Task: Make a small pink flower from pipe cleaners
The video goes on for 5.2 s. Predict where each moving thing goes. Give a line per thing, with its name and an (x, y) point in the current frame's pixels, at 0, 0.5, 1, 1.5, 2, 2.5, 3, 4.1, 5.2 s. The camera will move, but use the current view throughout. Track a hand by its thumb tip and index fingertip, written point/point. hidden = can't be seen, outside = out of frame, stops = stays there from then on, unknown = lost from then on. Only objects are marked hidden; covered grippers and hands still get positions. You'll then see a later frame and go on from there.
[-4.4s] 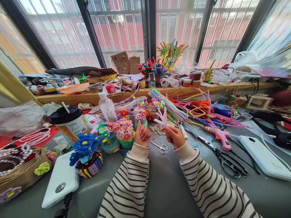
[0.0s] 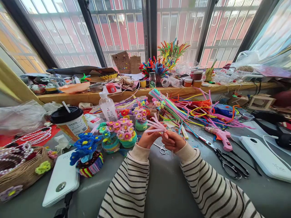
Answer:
pink pipe cleaner flower bundle: (157, 127) (153, 125) (154, 126) (152, 126) (153, 128) (151, 126) (151, 126) (148, 134) (160, 133)
left hand: (159, 132)/(162, 127) (155, 128)/(154, 128) (157, 128)/(155, 130) (156, 127)/(154, 129) (157, 133)/(161, 128) (156, 127)/(157, 128) (156, 127)/(157, 128) (146, 122)/(150, 127) (164, 133)/(162, 142)
right hand: (166, 131)/(167, 138) (160, 133)/(158, 140) (157, 137)/(155, 140) (157, 136)/(155, 141) (160, 135)/(158, 143) (159, 134)/(155, 139) (157, 136)/(155, 137) (153, 147)/(150, 149) (165, 129)/(161, 132)

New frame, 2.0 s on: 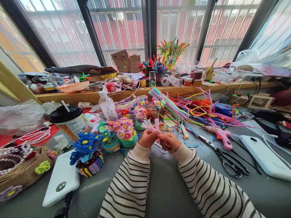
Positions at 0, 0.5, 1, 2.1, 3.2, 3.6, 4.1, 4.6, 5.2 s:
pink pipe cleaner flower bundle: (153, 127) (151, 125) (151, 125) (148, 134) (160, 133) (163, 131) (157, 128) (157, 127) (151, 122)
left hand: (158, 132)/(162, 127) (156, 126)/(157, 127) (156, 126)/(158, 127) (146, 122)/(150, 127) (164, 132)/(162, 141) (158, 127)/(169, 139) (160, 128)/(160, 127) (159, 128)/(160, 125) (158, 124)/(158, 125)
right hand: (160, 134)/(158, 143) (159, 133)/(156, 138) (158, 135)/(155, 136) (154, 146)/(151, 148) (165, 129)/(162, 131) (173, 122)/(171, 125) (165, 128)/(164, 126) (165, 127)/(165, 128) (149, 154)/(149, 140)

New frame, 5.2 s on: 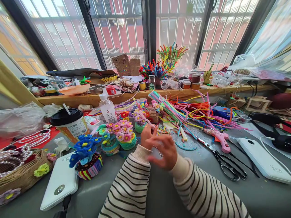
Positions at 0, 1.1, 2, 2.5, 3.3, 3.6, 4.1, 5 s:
pink pipe cleaner flower bundle: (151, 124) hidden (167, 128) (166, 128) (160, 125) (159, 124) (157, 123) (155, 125)
large black scissors: (219, 156) (219, 156) (219, 156) (219, 156) (220, 156) (217, 155) (245, 178) (173, 159)
left hand: (157, 126)/(157, 127) (160, 131)/(160, 129) (162, 134)/(162, 132) (161, 135)/(163, 131) (154, 129)/(153, 127) (153, 129)/(152, 127) (152, 128)/(151, 126) (151, 128)/(150, 127)
right hand: (148, 156)/(148, 142) (120, 199)/(118, 190) (169, 125)/(168, 128) (171, 124)/(169, 126) (227, 167)/(227, 162) (228, 167)/(227, 165) (254, 186)/(251, 193) (179, 165)/(178, 174)

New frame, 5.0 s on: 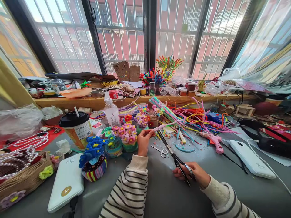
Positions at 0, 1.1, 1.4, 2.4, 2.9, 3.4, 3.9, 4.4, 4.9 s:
pink pipe cleaner flower bundle: (158, 128) (163, 131) (165, 132) (165, 133) (164, 133) (165, 133) (164, 132) (165, 132) (161, 130)
large black scissors: (176, 158) (172, 154) (172, 157) (170, 153) (168, 153) (168, 152) (167, 152) (167, 150) (167, 148)
left hand: (154, 131)/(152, 130) (158, 133)/(157, 133) (159, 133)/(158, 135) (159, 134)/(160, 140) (159, 133)/(158, 140) (159, 134)/(158, 140) (159, 133)/(158, 139) (159, 134)/(159, 139) (156, 131)/(156, 137)
right hand: (181, 164)/(179, 174) (177, 159)/(172, 167) (173, 163)/(172, 169) (169, 160)/(169, 163) (166, 164)/(169, 166) (166, 161)/(169, 163) (167, 159)/(168, 161) (165, 158)/(168, 161) (168, 157)/(167, 158)

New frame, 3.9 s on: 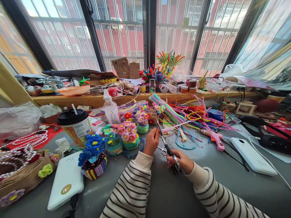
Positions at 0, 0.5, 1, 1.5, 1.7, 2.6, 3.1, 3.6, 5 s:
large black scissors: (168, 150) (168, 148) (168, 146) (169, 148) (169, 148) (170, 148) (170, 147) (177, 145) (183, 150)
left hand: (159, 131)/(158, 137) (160, 131)/(159, 137) (156, 129)/(157, 135) (158, 130)/(157, 136) (158, 130)/(157, 137) (159, 131)/(159, 137) (160, 131)/(160, 137) (154, 129)/(155, 135) (165, 136)/(169, 138)
right hand: (167, 157)/(169, 159) (166, 156)/(168, 159) (169, 155)/(167, 156) (171, 157)/(171, 159) (170, 159)/(172, 160) (168, 158)/(173, 159) (168, 158)/(172, 157) (175, 152)/(180, 156) (197, 120)/(196, 117)

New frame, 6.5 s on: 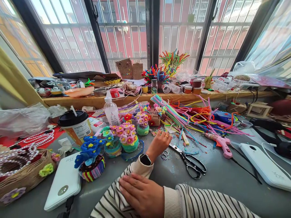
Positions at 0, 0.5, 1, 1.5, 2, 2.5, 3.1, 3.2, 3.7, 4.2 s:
pink pipe cleaner flower bundle: hidden hidden hidden hidden (157, 129) (157, 131) (163, 126) (162, 127) (164, 126) (160, 129)
left hand: (169, 140)/(170, 137) (169, 141)/(170, 138) (167, 139)/(168, 137) (159, 135)/(159, 133) (161, 132)/(162, 133) (161, 133)/(160, 132) (160, 134)/(159, 129) (162, 134)/(161, 131) (157, 132)/(158, 133) (160, 131)/(153, 121)
right hand: (128, 217)/(120, 191) outside/(122, 194) (170, 129)/(167, 129) (171, 122)/(171, 123) (165, 133)/(167, 134) (166, 137)/(167, 137) (170, 134)/(170, 138) (168, 135)/(169, 139) (170, 134)/(172, 138) (168, 137)/(170, 141)

